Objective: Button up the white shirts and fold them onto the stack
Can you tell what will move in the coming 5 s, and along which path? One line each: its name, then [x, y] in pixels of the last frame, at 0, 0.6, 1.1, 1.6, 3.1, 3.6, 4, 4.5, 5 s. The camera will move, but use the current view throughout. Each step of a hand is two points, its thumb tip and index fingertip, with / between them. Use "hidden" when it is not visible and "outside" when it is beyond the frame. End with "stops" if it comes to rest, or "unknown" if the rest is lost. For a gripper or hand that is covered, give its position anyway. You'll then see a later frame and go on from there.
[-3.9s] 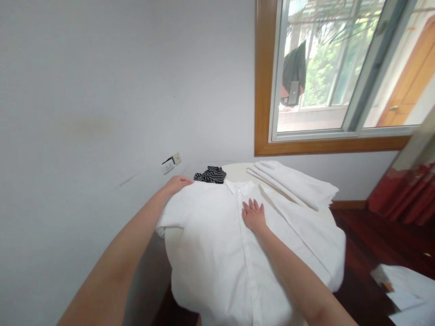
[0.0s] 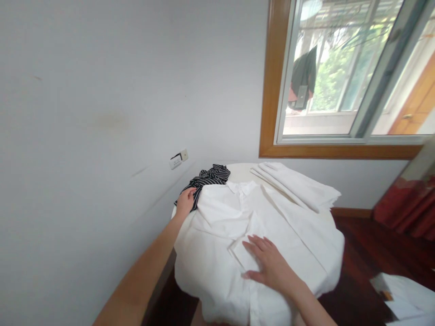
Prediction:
white button-up shirt: [248, 244] [244, 238] [242, 239] [245, 243] [250, 241] [244, 236] [247, 237] [244, 243] [243, 243]
left hand: [192, 192]/[196, 189] [204, 191]/[205, 194] [205, 189]/[203, 195] [206, 186]/[204, 191] [197, 211]/[193, 220] [192, 215]/[189, 223] [203, 204]/[206, 200] [213, 205]/[211, 196] [213, 203]/[211, 194]
right hand: [247, 278]/[244, 244] [259, 247]/[254, 243] [304, 231]/[310, 227] [324, 272]/[321, 264] [216, 190]/[217, 192] [205, 190]/[209, 192] [218, 193]/[218, 194] [215, 229]/[216, 215] [258, 259]/[254, 239]

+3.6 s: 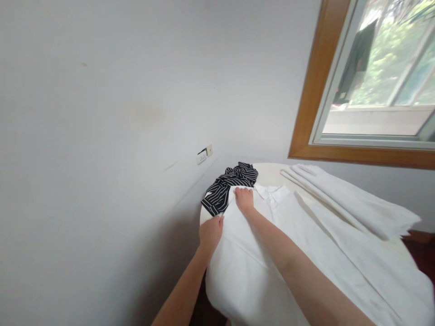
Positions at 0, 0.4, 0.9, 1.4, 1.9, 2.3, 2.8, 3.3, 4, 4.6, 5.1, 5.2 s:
white button-up shirt: [282, 252] [288, 254] [284, 261] [285, 262] [289, 265] [291, 264] [283, 260] [300, 283] [297, 280] [287, 267] [285, 263] [286, 262]
left hand: [223, 218]/[219, 225] [234, 207]/[237, 202] [243, 208]/[240, 197] [243, 206]/[239, 195] [262, 211]/[262, 201] [334, 310]/[342, 281] [334, 315]/[342, 284] [342, 309]/[341, 281] [266, 281]/[262, 269] [241, 291]/[238, 279] [240, 285]/[239, 276] [238, 285]/[237, 276]
right hand: [235, 191]/[238, 192] [251, 196]/[250, 197] [250, 240]/[249, 222] [312, 291]/[302, 262] [383, 296]/[377, 283] [388, 293]/[384, 293] outside/[419, 314] [407, 228]/[388, 221] [329, 210]/[322, 207] [301, 197]/[303, 195] [308, 188]/[306, 186] [311, 185]/[308, 186]

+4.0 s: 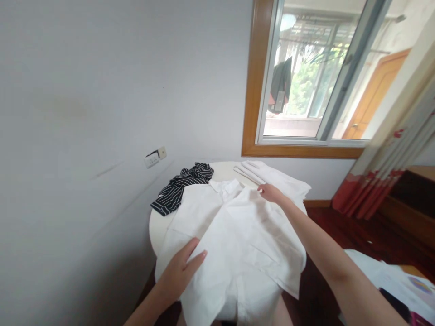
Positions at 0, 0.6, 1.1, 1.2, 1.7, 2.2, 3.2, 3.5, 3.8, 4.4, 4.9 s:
white button-up shirt: [232, 246] [230, 242] [230, 240] [230, 239] [230, 239] [231, 239] [228, 245] [229, 243] [229, 243] [229, 243] [228, 237]
left hand: [205, 253]/[205, 247] [188, 272]/[188, 266] [188, 268]/[189, 264] [186, 269]/[187, 265] [186, 269]/[188, 264] [186, 261]/[188, 257] [178, 255]/[177, 255] [236, 237]/[237, 224] [228, 255]/[232, 234] [225, 248]/[229, 235] [230, 248]/[235, 229]
right hand: [261, 193]/[258, 192] [246, 187]/[248, 186] [251, 180]/[251, 179] [253, 177]/[252, 178] [250, 185]/[249, 186] [254, 180]/[250, 178] [251, 203]/[252, 196] [233, 214]/[234, 204] [245, 205]/[247, 197] [241, 200]/[245, 193] [247, 188]/[251, 183]

